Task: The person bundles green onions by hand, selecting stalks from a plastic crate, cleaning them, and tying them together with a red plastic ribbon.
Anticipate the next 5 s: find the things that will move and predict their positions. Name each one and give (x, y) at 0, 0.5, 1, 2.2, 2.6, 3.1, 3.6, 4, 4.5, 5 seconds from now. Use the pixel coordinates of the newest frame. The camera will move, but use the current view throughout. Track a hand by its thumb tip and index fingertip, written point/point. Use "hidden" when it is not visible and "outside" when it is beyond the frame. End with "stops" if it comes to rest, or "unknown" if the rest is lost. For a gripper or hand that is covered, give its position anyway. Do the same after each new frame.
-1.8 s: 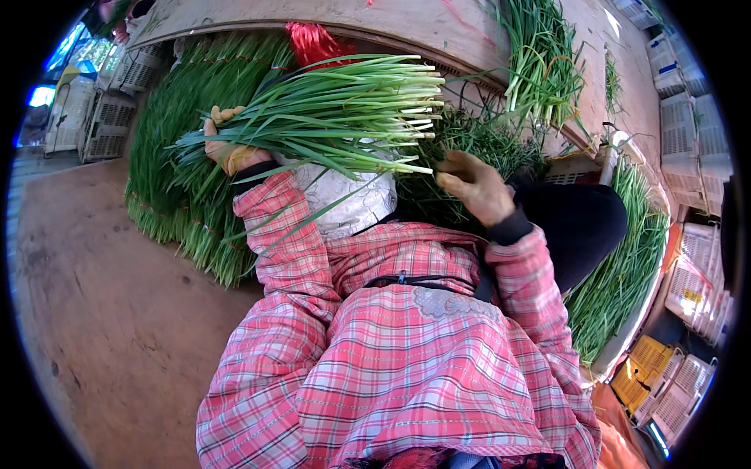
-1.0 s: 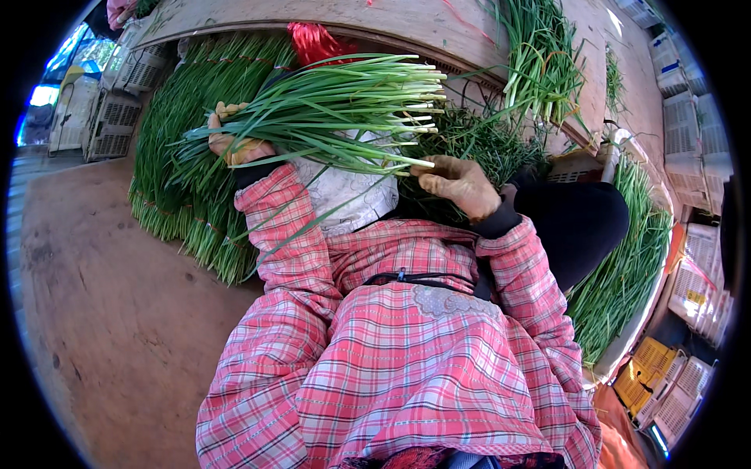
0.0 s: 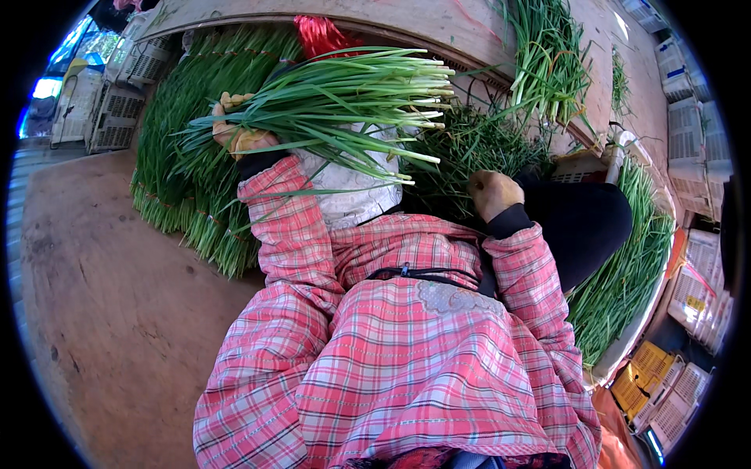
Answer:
left hand: (213, 111)/(226, 96) (214, 109)/(225, 95) (218, 111)/(230, 101) (221, 102)/(231, 95) (221, 103)/(229, 98) (225, 96)/(233, 92) (223, 99)/(231, 100) (224, 97)/(233, 93) (221, 110)/(232, 101) (224, 108)/(237, 103)
right hand: (470, 187)/(475, 183) (391, 172)/(385, 178) (429, 200)/(424, 183) (389, 166)/(376, 176) (464, 221)/(464, 206) (367, 151)/(361, 132) (498, 155)/(496, 152) (397, 161)/(399, 149) (473, 181)/(471, 170) (449, 163)/(447, 161)

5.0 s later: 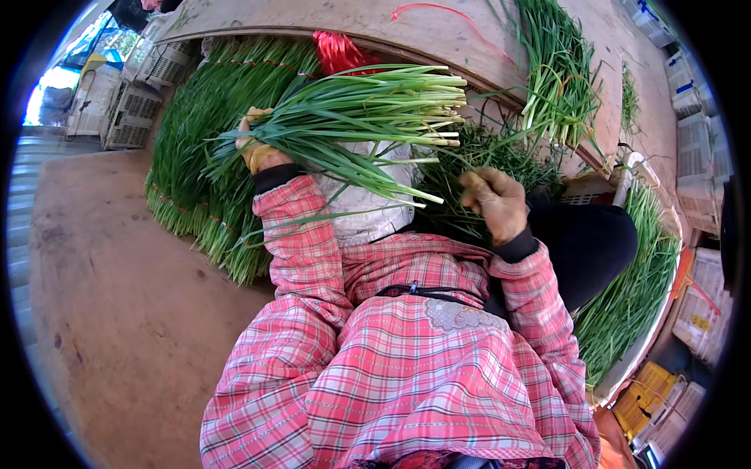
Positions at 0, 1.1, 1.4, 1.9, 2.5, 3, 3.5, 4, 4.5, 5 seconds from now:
bunch of green onions: (347, 120) (348, 123) (342, 125) (342, 128) (339, 129) (342, 129) (344, 134) stops
left hand: (242, 119)/(255, 114) (243, 116)/(251, 112) (240, 116)/(247, 98) (242, 115)/(248, 97) (242, 117)/(247, 101) (240, 116)/(246, 99) (240, 118)/(246, 100) (239, 121)/(247, 99) (242, 116)/(250, 97) (245, 119)/(253, 102)
right hand: (461, 185)/(458, 182) (484, 170)/(498, 150) (431, 148)/(460, 128) (471, 132)/(477, 136) (509, 128)/(508, 124) (423, 160)/(434, 144) (483, 196)/(483, 191) (395, 218)/(395, 200) (424, 199)/(418, 199) (443, 159)/(439, 158)

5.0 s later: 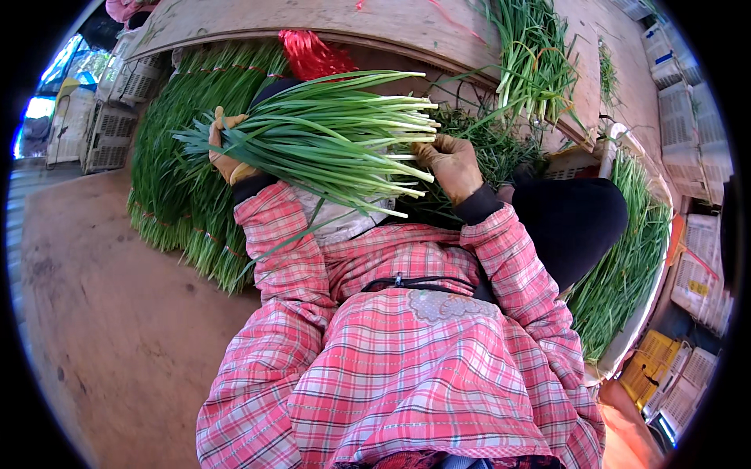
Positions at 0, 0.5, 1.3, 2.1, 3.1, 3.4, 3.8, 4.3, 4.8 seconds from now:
bunch of green onions: (317, 134) (316, 130) (316, 131) (314, 136) (317, 140) (314, 140) (320, 153) stops
left hand: (216, 127)/(223, 110) (214, 126)/(219, 108) (213, 128)/(217, 115) (218, 120)/(239, 83) (216, 130)/(221, 107) (216, 129)/(220, 117) (215, 136)/(219, 125) (215, 133)/(219, 118) (212, 140)/(218, 128)
right hand: (419, 146)/(416, 146) (405, 178)/(394, 172) (529, 168)/(520, 164) (401, 139)/(392, 124) (402, 163)/(397, 151) (448, 164)/(450, 158) (418, 134)/(423, 130) (417, 136)/(424, 130) (478, 152)/(481, 147)

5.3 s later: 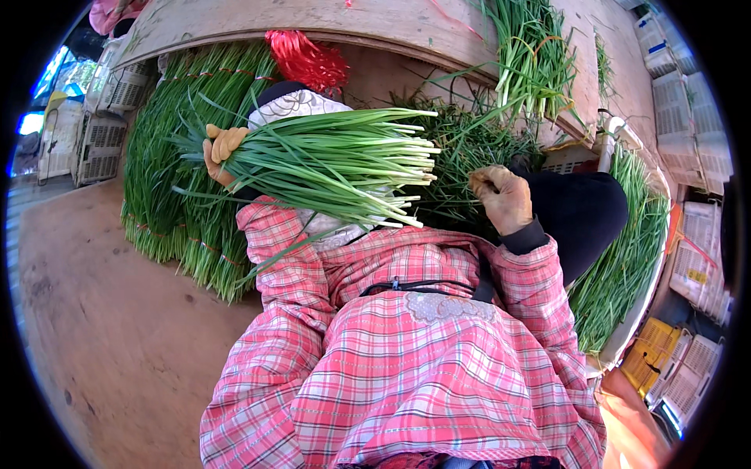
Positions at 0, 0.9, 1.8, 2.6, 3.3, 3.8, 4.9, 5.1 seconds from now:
bunch of green onions: (317, 162) (318, 156) (289, 152) (256, 136) (316, 128) (300, 136) (315, 129) (315, 132)
left hand: (205, 141)/(209, 139) (206, 144)/(210, 151) (216, 138)/(221, 119) (211, 102)/(224, 83) (231, 59)/(253, 41) (214, 125)/(223, 114) (219, 146)/(224, 138) (219, 144)/(224, 136)
right hand: (468, 184)/(469, 175) (398, 187)/(392, 182) (340, 202)/(330, 109) (320, 196)/(303, 108) (358, 119)/(351, 98) (363, 157)/(363, 135) (391, 221)/(407, 214) (439, 207)/(445, 203)

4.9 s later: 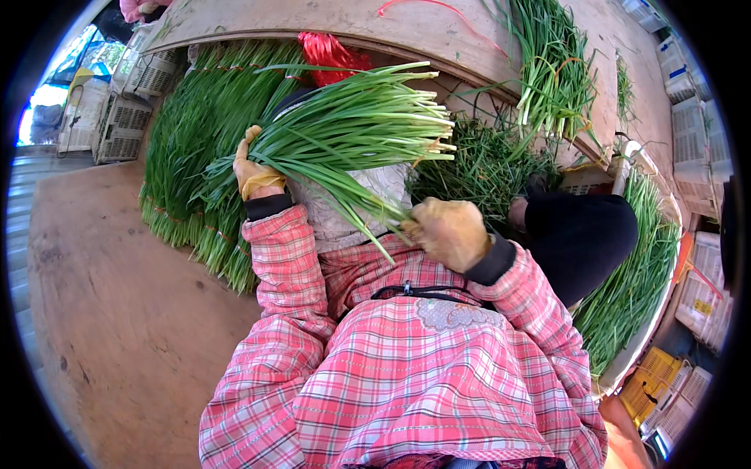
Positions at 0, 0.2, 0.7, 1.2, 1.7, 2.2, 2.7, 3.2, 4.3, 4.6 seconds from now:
bunch of green onions: (340, 131) (340, 134) (326, 128) (339, 139) (348, 141) (349, 155) (339, 164) (346, 148) (335, 143) (337, 140)
right hand: (408, 227)/(424, 221) (455, 217)/(462, 213) (413, 176)/(417, 170) (452, 237)/(455, 235) (508, 216)/(511, 216) (514, 225)/(517, 224) (459, 204)/(458, 195) (507, 210)/(510, 207) (490, 209)/(495, 207) (474, 192)/(476, 190)

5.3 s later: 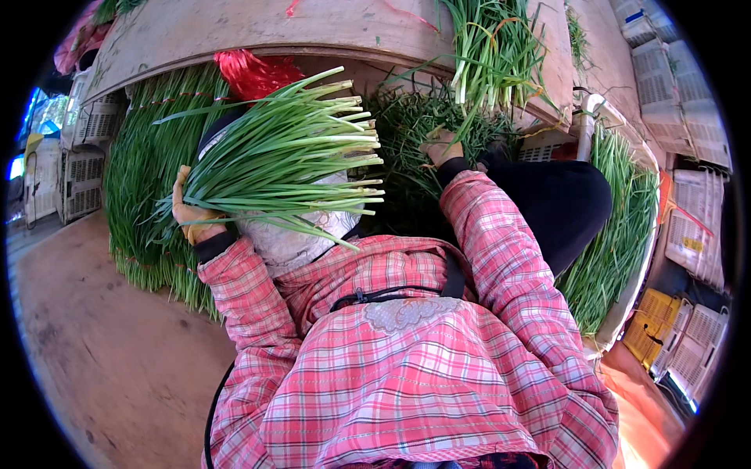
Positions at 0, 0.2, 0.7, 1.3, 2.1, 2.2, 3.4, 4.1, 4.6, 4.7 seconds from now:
bunch of green onions: (275, 158) (274, 157) (272, 156) (265, 180) (250, 204) (251, 204) (257, 197) (247, 196) (239, 189) (238, 191)
single green onion stalk: hidden (422, 133) (419, 132) (347, 89) (384, 148) (383, 149) (310, 66) (222, 51) (188, 89) (194, 110)
left hand: (180, 178)/(185, 168) (180, 180)/(186, 169) (182, 181)/(184, 171) (173, 167)/(178, 140) (171, 170)/(197, 127) (170, 170)/(196, 127) (176, 166)/(198, 132) (186, 162)/(208, 134) (198, 154)/(223, 136) (196, 156)/(218, 139)
right hand: (423, 146)/(427, 140) (419, 149)/(418, 139) (422, 159)/(417, 146) (382, 148)/(367, 115) (313, 187)/(286, 178) (313, 186)/(285, 176) (313, 67)/(308, 57) (220, 40)/(217, 36) (181, 85)/(182, 82) (186, 102)/(187, 99)

